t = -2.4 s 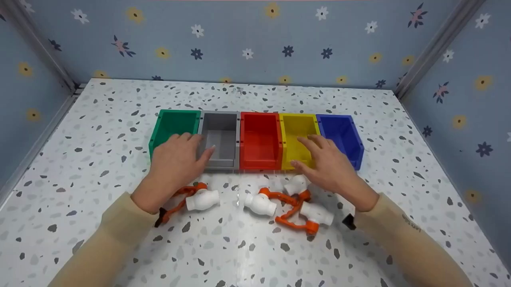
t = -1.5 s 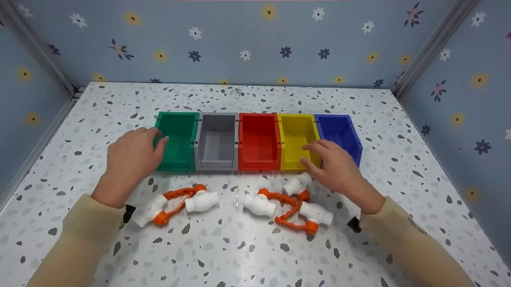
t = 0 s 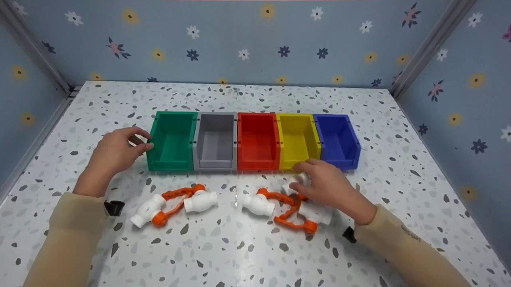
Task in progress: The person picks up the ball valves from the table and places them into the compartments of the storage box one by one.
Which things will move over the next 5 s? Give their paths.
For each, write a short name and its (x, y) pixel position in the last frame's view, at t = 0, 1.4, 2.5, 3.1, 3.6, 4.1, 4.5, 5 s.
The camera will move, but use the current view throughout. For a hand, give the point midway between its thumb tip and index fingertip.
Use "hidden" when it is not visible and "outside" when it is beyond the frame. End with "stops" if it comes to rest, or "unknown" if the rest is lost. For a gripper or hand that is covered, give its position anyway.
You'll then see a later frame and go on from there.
white ball valve with orange handle: (291, 188) (292, 186) (295, 183) (300, 180) (313, 161) (325, 149) (331, 137) (331, 133)
right hand: (286, 175) (284, 182) (287, 179) (295, 171) (303, 160) (316, 147) (322, 134) (323, 130)

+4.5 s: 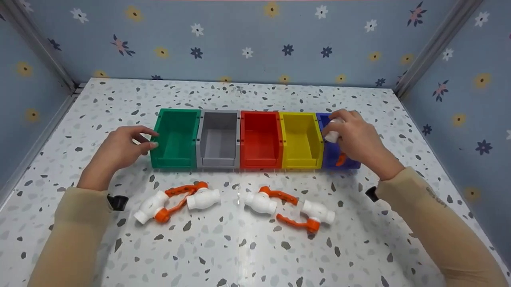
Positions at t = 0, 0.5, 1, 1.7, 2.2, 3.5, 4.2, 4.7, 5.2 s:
right hand: (325, 133) (326, 129) (328, 129) (324, 132) (324, 134) (323, 130) (328, 132) (321, 156) (311, 189)

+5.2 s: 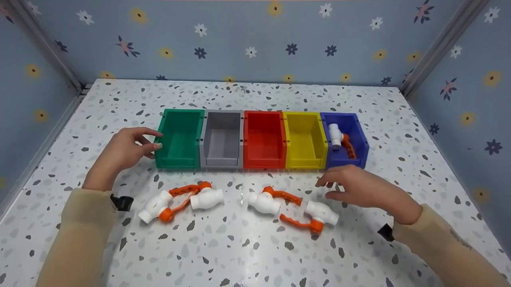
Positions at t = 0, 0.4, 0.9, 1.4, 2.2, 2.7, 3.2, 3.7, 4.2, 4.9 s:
white ball valve with orange handle: (320, 215) (320, 215) (318, 215) (318, 215) (316, 190) (317, 166) (317, 151) (307, 141) (305, 141) (304, 149)
right hand: (315, 189) (309, 209) (308, 213) (309, 214) (306, 187) (306, 163) (307, 144) (298, 135) (295, 136) (295, 142)

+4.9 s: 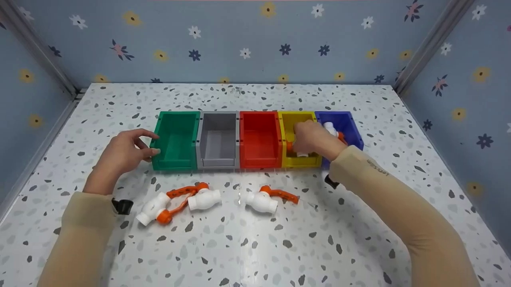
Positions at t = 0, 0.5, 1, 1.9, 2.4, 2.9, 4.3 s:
right hand: (291, 141) (293, 143) (290, 140) (288, 142) (288, 159) (267, 184) (257, 206)

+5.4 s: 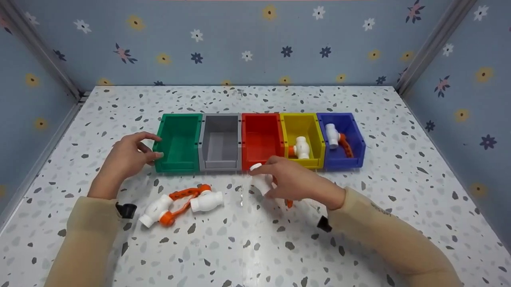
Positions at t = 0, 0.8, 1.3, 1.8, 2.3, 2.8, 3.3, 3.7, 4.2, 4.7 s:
white ball valve with orange handle: (263, 180) (260, 143) (260, 134) (258, 131) (257, 135) (257, 136) (257, 137) stops
right hand: (252, 183) (248, 143) (249, 133) (249, 129) (248, 134) (249, 138) (249, 136) (245, 132) (235, 141) (217, 167)

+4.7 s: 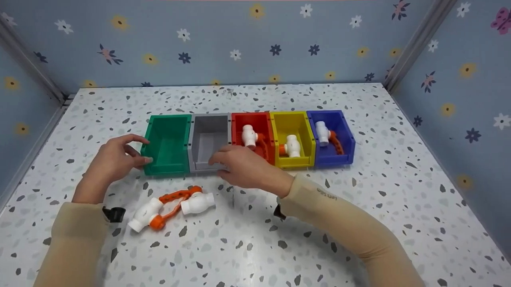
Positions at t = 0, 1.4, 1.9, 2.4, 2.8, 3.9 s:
white ball valve with orange handle: (197, 202) (194, 204) (193, 203) (193, 201) (193, 200) (203, 172)
right hand: (207, 168) (187, 204) (187, 203) (180, 201) (183, 197) (193, 178)

